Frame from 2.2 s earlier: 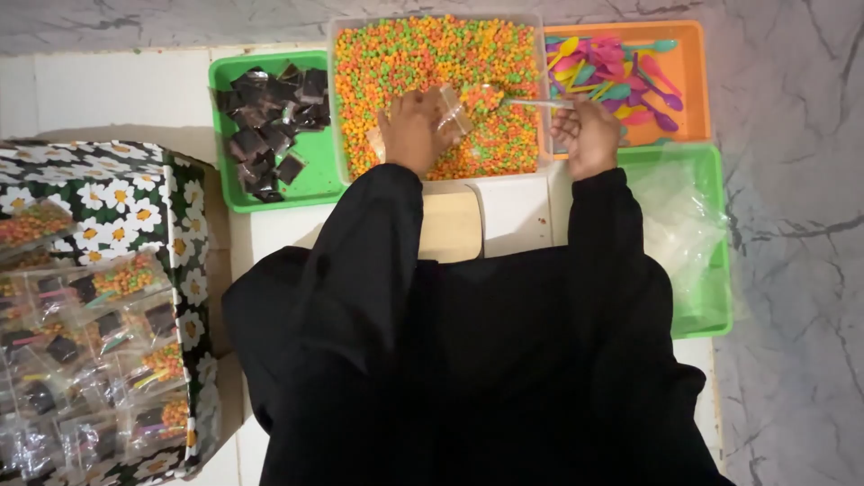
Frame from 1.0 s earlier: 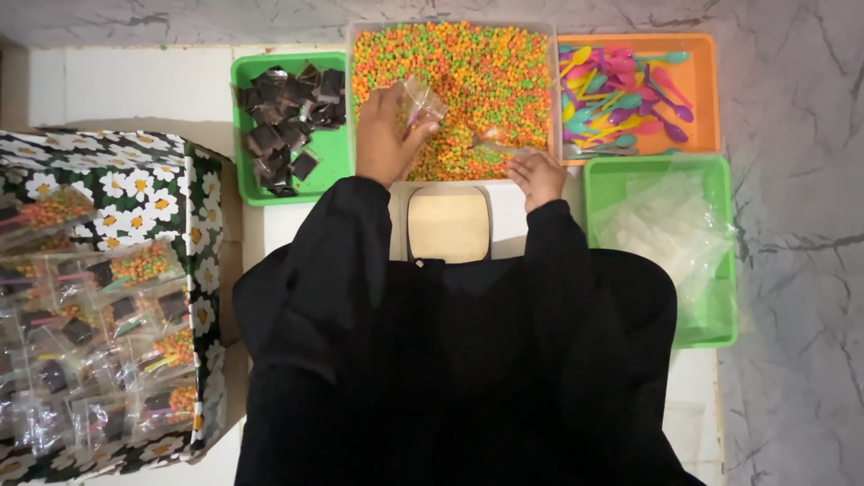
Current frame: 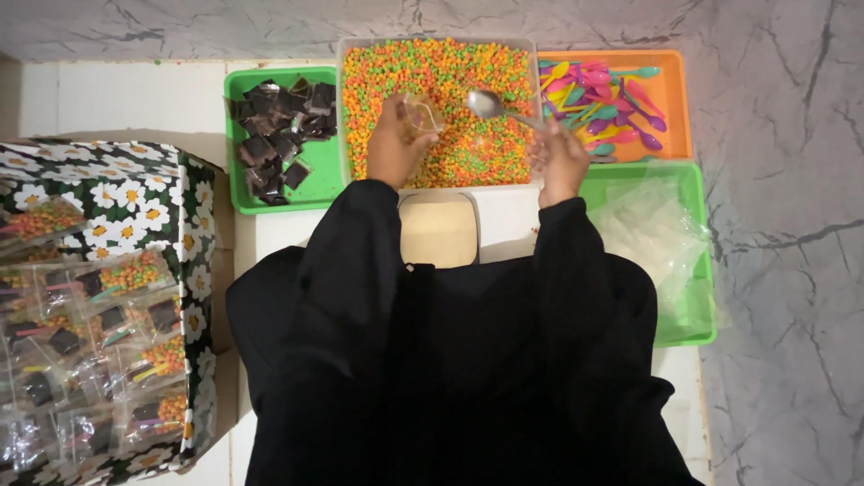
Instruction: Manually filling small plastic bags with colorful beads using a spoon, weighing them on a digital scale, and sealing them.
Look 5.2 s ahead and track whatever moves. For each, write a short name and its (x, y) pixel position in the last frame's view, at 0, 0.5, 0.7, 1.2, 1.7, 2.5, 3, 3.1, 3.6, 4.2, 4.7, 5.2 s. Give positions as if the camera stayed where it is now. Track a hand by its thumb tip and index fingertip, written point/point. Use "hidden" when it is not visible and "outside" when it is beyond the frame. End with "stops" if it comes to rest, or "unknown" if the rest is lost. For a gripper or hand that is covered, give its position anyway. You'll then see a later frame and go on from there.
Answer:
metal spoon: (510, 115) (489, 163) (487, 149) (493, 130) (510, 118) (487, 144) (486, 125) (487, 123) (505, 160) (495, 155) stops
small clear zip bag with beads: (420, 121) (409, 134) (406, 133) (435, 133) (415, 136) (410, 141) (436, 133) (435, 135) (422, 140) (433, 171) (458, 232) (470, 203)
left hand: (439, 140)/(404, 98) (425, 134)/(394, 107) (423, 143)/(389, 112) (454, 146)/(419, 108) (433, 131)/(401, 106) (424, 155)/(400, 128) (444, 145)/(420, 113) (443, 144)/(420, 114) (428, 141)/(409, 114) (446, 153)/(426, 125) (460, 204)/(456, 172) (414, 243)/(402, 229)
right hand: (557, 125)/(554, 122) (511, 169)/(510, 161) (521, 162)/(523, 151) (544, 127)/(538, 121) (554, 131)/(547, 123) (523, 159)/(528, 148) (535, 135)/(531, 125) (537, 136)/(533, 125) (529, 174)/(533, 169) (507, 185)/(511, 170) (488, 200)/(509, 169) (511, 175)/(522, 170)

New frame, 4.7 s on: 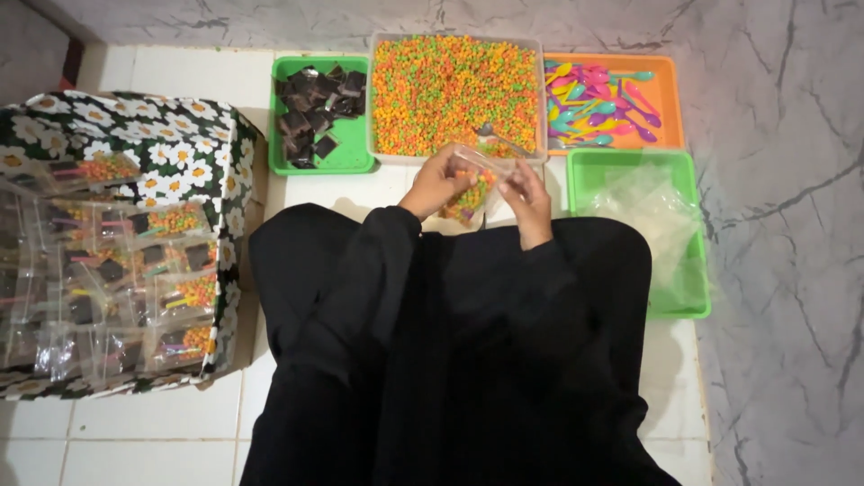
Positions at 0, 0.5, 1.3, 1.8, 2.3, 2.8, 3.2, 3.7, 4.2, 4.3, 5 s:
small clear zip bag with beads: (473, 182) (484, 184) (458, 182) (458, 182) (458, 182) (458, 182) (476, 170) (484, 162) (482, 168) (477, 166) (463, 199)
left hand: (475, 185)/(472, 157) (432, 232)/(422, 222) (435, 263)/(432, 264) (435, 252)/(432, 258) (382, 200)/(365, 183) (370, 206)/(356, 196) (371, 206)/(357, 195) (370, 211)/(359, 201) (373, 211)/(363, 204) (373, 211)/(362, 204) (367, 206)/(356, 199)
right hand: (500, 186)/(518, 162) (521, 177)/(531, 175) (492, 197)/(502, 191) (486, 224)/(496, 223) (494, 214)/(508, 215) (497, 215)/(503, 214) (516, 174)/(516, 170) (515, 138)/(515, 137) (516, 141)/(517, 138) (516, 144)/(516, 140) (508, 202)/(510, 201)

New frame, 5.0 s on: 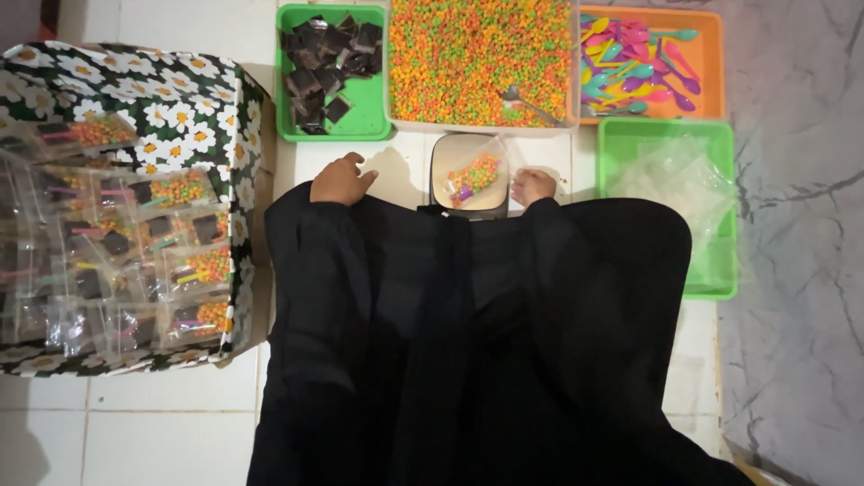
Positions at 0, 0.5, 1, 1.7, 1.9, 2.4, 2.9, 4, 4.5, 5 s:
small clear zip bag with beads: (478, 174) (478, 174) (478, 174) (467, 162) (439, 152) (342, 140) (274, 134) (371, 131) (399, 149) (412, 161)
dark brown square sachet: (336, 109) (336, 109) (336, 109) (336, 109) (336, 109) (336, 109) (336, 109) (431, 94) (419, 133) (410, 157)
left hand: (372, 173)/(359, 164) (479, 232)/(478, 221) (457, 233)/(439, 237) (442, 212)/(419, 172) (440, 199)/(395, 134) (363, 156)/(323, 118) (302, 128)/(236, 121) (389, 149)/(352, 100) (428, 174)/(387, 116) (430, 184)/(401, 124)
right hand: (520, 171)/(522, 170) (514, 171)/(516, 170) (516, 179)/(513, 182) (502, 166)/(502, 161) (465, 163)/(461, 159) (372, 141)/(365, 136) (338, 142)/(327, 123) (439, 103)/(450, 85) (431, 140)/(426, 117) (423, 152)/(418, 142)

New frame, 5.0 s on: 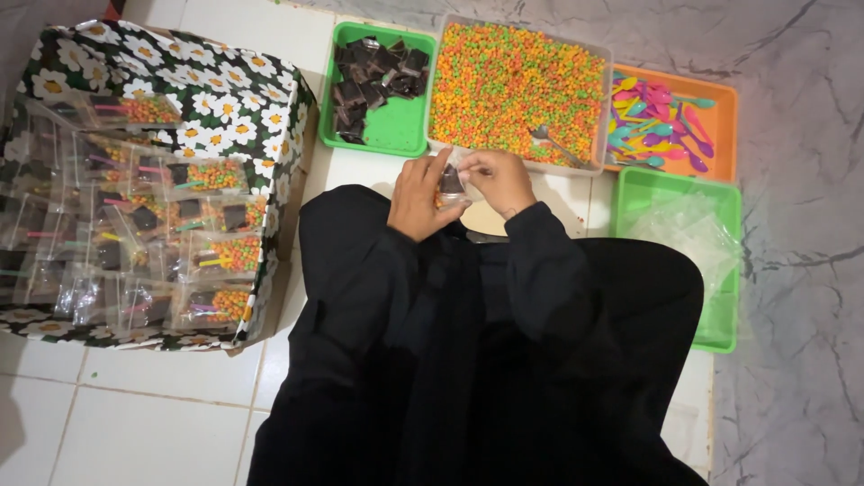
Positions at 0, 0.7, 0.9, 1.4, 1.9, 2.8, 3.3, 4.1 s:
small clear zip bag with beads: (452, 185) (494, 194) (499, 208) (508, 232) (514, 232) (508, 216) (489, 197) (173, 160)
dark brown square sachet: (451, 181) (490, 198) (505, 210) (521, 223) (528, 223) (518, 207) (499, 182) (146, 162)
left hand: (468, 208)/(450, 149) (506, 231)/(489, 164) (514, 227)/(500, 176) (511, 205)/(507, 195) (519, 204)/(514, 197) (505, 186)/(502, 172) (486, 164)/(481, 157) (133, 185)/(129, 180)
right hand: (464, 177)/(460, 167) (494, 192)/(501, 175) (515, 201)/(515, 181) (535, 211)/(553, 184) (529, 209)/(547, 188) (531, 202)/(548, 183) (544, 198)/(546, 187) (539, 211)/(540, 204)

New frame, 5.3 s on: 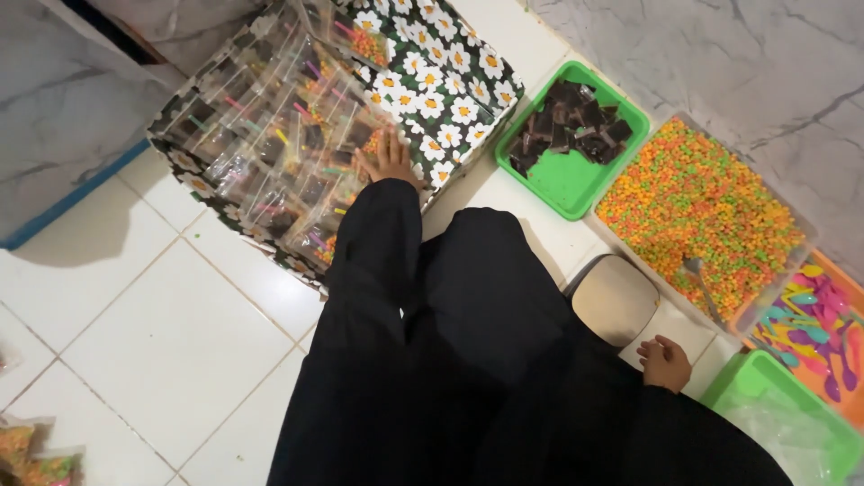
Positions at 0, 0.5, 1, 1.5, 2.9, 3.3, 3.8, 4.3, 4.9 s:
small clear zip bag with beads: (365, 139) (391, 162) stops
dark brown square sachet: (358, 134) (374, 153) stops
empty clear zip bag: hidden hidden hidden hidden (785, 414) (695, 329) (696, 340) (694, 350) (694, 339)
left hand: (427, 177)/(406, 145) (490, 153)/(472, 123) (515, 255)/(510, 233) (493, 227)/(470, 201) (507, 238)/(486, 212) (573, 274)/(570, 251) (639, 318)/(641, 312) (662, 362)/(657, 356) (678, 357)/(668, 354)
right hand: (654, 342)/(659, 336) (645, 333)/(651, 324) (681, 369)/(698, 368) outside (798, 451)/(818, 463) (719, 363)/(738, 366) (695, 360)/(756, 378) (654, 345)/(677, 336) (680, 346)/(680, 329)

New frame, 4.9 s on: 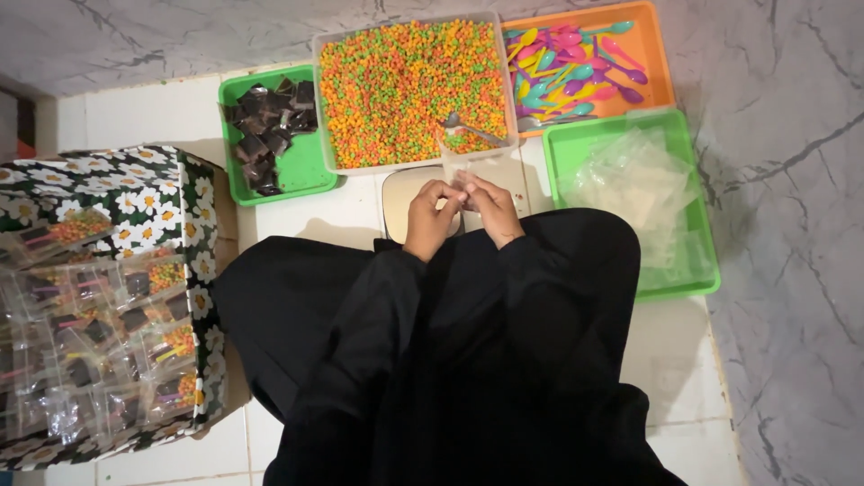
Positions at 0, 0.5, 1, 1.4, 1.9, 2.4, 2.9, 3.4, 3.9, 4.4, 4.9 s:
empty clear zip bag: (466, 170) (479, 183) (480, 179) (482, 169) (456, 146) (428, 172) (424, 174) (420, 172) (422, 172) (416, 166) (422, 158)
left hand: (464, 195)/(458, 200) (479, 218)/(464, 156) (471, 218)/(459, 158) (475, 210)/(460, 138) (481, 185)/(437, 123) (452, 190)/(413, 148) (460, 197)/(405, 148) (458, 195)/(405, 144) (451, 192)/(406, 142) (444, 182)/(401, 138) (440, 179)/(413, 130)
right hand: (468, 183)/(460, 172) (478, 185)/(475, 176) (474, 189)/(475, 173) (470, 179)/(473, 177) (536, 121)/(538, 114) (506, 128)/(521, 137) (507, 136)/(521, 138) (508, 132)/(526, 128) (508, 141)/(523, 133) (514, 125)/(524, 105) (516, 132)/(511, 120)

